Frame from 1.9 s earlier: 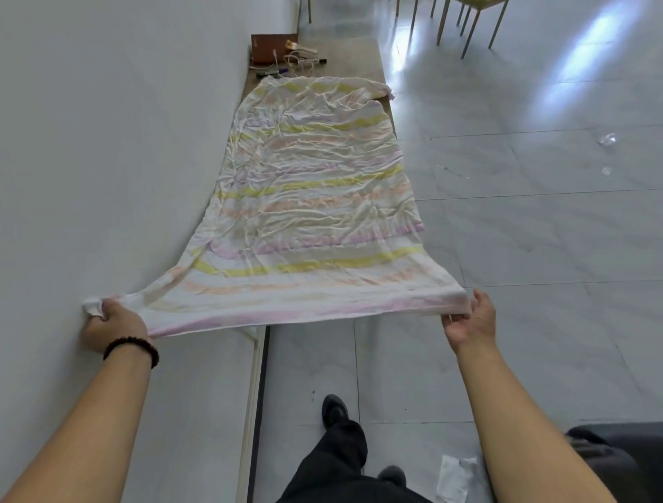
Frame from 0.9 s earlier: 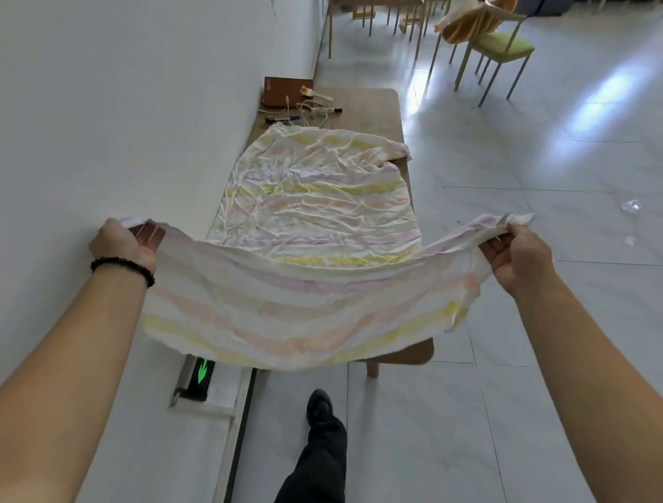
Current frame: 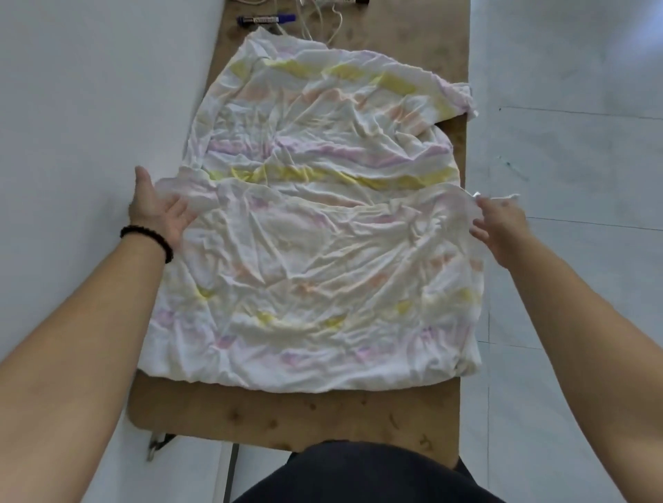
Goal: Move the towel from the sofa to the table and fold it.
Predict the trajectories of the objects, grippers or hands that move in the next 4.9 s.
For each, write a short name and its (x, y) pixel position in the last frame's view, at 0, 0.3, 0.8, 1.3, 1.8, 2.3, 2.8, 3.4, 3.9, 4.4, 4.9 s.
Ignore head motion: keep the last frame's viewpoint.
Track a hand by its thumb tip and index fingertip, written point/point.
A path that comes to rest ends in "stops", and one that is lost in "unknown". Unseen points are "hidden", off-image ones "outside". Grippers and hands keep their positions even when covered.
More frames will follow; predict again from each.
white towel with pastel stripes: (321, 223) (318, 221) (313, 230) (313, 230) (313, 230) (327, 241) (338, 266) (331, 257) (332, 247) (331, 255) (336, 253)
left hand: (144, 166)/(165, 189) (216, 333)/(195, 309) (224, 384)/(187, 350) (273, 364)/(241, 326) (434, 383)/(383, 350) (435, 397)/(440, 412) (492, 434)/(487, 441) (482, 457)/(489, 477) (546, 465)/(553, 484) (564, 468)/(550, 456) (554, 452)/(542, 448)
right hand: (474, 194)/(490, 201) (373, 357)/(386, 312) (425, 443)/(402, 414) (400, 400)/(417, 352) (488, 305)/(485, 292) (471, 318)/(463, 330) (518, 359)/(516, 361) (535, 339)/(516, 334) (514, 320)/(502, 319) (492, 287)/(472, 284) (496, 250)/(497, 252)

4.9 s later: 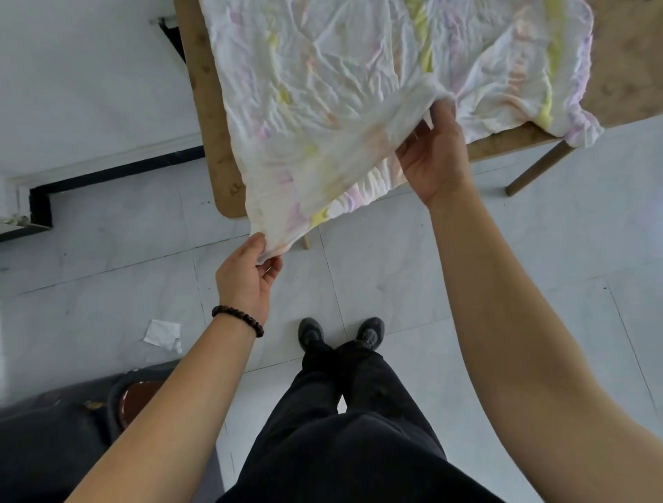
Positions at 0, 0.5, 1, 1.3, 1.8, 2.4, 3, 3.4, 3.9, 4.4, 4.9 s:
white towel with pastel stripes: (368, 78) (369, 82) (369, 98) (370, 101) (371, 111) (379, 130) (362, 80) (362, 80) (362, 80) (378, 54) (462, 3)
left hand: (266, 239)/(266, 238) (261, 250)/(261, 244) (265, 253)/(265, 247) (269, 254)/(264, 251) (280, 263)/(274, 255) (264, 274)/(266, 261) (330, 182)/(329, 169) (475, 123)/(479, 112) (614, 66)/(584, 66) (575, 80)/(572, 85) (645, 55)/(626, 41)
right hand: (422, 107)/(420, 103) (381, 153)/(396, 181) (401, 199)/(404, 205) (417, 181)/(410, 188) (408, 222)/(410, 225) (411, 254)/(411, 251) (547, 201)/(550, 190) (624, 136)/(624, 126) outside outside outside

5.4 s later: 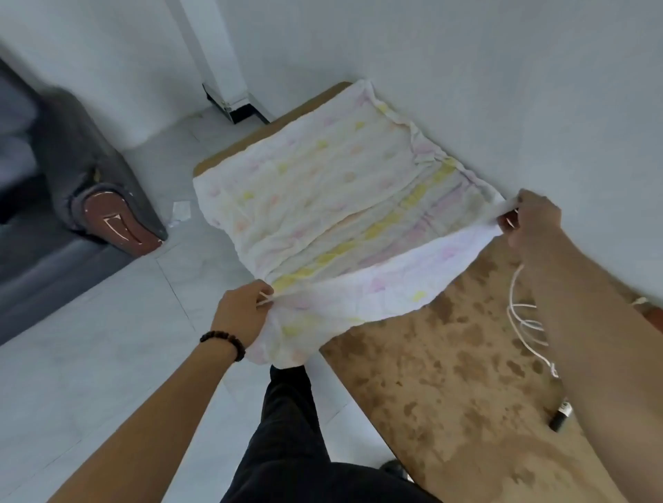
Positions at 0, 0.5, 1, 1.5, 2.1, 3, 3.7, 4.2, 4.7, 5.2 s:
white towel with pastel stripes: (347, 223) (298, 171) (302, 172) (322, 153) (313, 172) (270, 210) (186, 191) (173, 210) (258, 176) (288, 173)
left hand: (265, 297)/(271, 294) (181, 174)/(185, 175) (274, 159)/(277, 144) (297, 162)/(298, 144) (298, 157)/(298, 139) (218, 210)/(219, 204) (109, 190)/(118, 198) (84, 210)/(102, 202) (197, 157)/(205, 155) (265, 113)/(255, 123)
right hand: (516, 198)/(512, 197) (355, 73)/(366, 66) (330, 132)/(339, 123) (363, 76)/(368, 71) (307, 183)/(331, 176) (252, 272)/(263, 274) (179, 301)/(171, 300) (162, 340)/(173, 337) (269, 252)/(283, 240) (332, 196)/(346, 202)

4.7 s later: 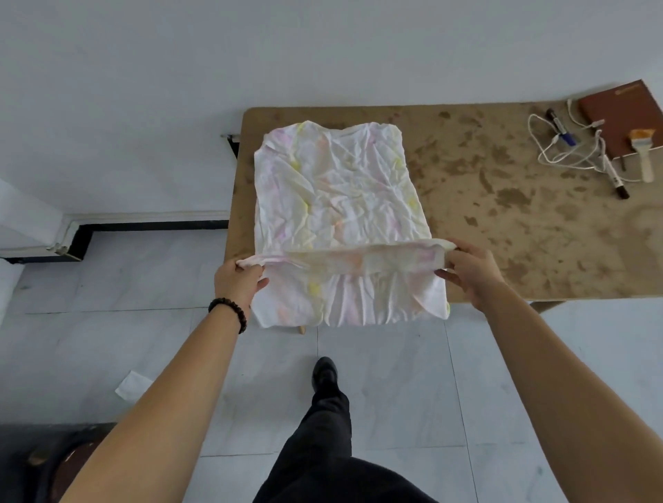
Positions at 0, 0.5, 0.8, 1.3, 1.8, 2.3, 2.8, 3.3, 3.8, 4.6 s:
white towel with pastel stripes: (340, 228) (335, 210) (335, 215) (333, 206) (336, 188) (337, 188) (336, 188) (337, 238) (348, 248) (341, 221)
left hand: (259, 270)/(259, 263) (258, 178)/(254, 197) (261, 195)/(254, 211) (253, 189)/(251, 199) (258, 111)/(252, 124) (320, 234)/(304, 211) (277, 249)/(299, 217) (259, 310)/(289, 278) (266, 292)/(283, 277) (319, 219)/(302, 195)
right hand: (448, 264)/(436, 247) (411, 187)/(417, 184) (385, 224)/(398, 213) (402, 187)/(404, 190) (402, 108)/(405, 115) (363, 228)/(368, 202) (411, 247)/(397, 217) (417, 305)/(403, 287) (436, 279)/(435, 284) (360, 226)/(378, 199)

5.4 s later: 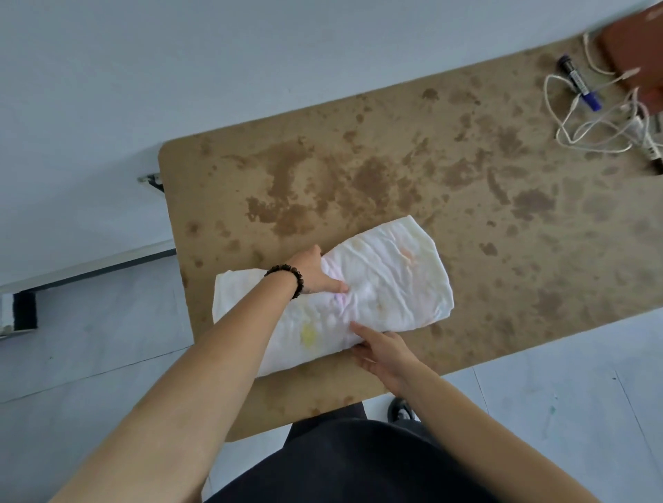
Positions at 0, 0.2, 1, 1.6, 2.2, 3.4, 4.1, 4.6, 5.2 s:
white towel with pastel stripes: (337, 298) (328, 295) (378, 321) (388, 368) (376, 339) outside outside outside outside
left hand: (350, 285)/(316, 251) (336, 272)/(309, 244) (345, 336)/(329, 320) (339, 346)/(303, 335) (374, 350)/(352, 341) unknown
right hand: (350, 325)/(349, 328) (354, 310)/(350, 308) (434, 320)/(436, 283) (430, 295)/(420, 286) (396, 339)/(410, 312) outside outside outside outside

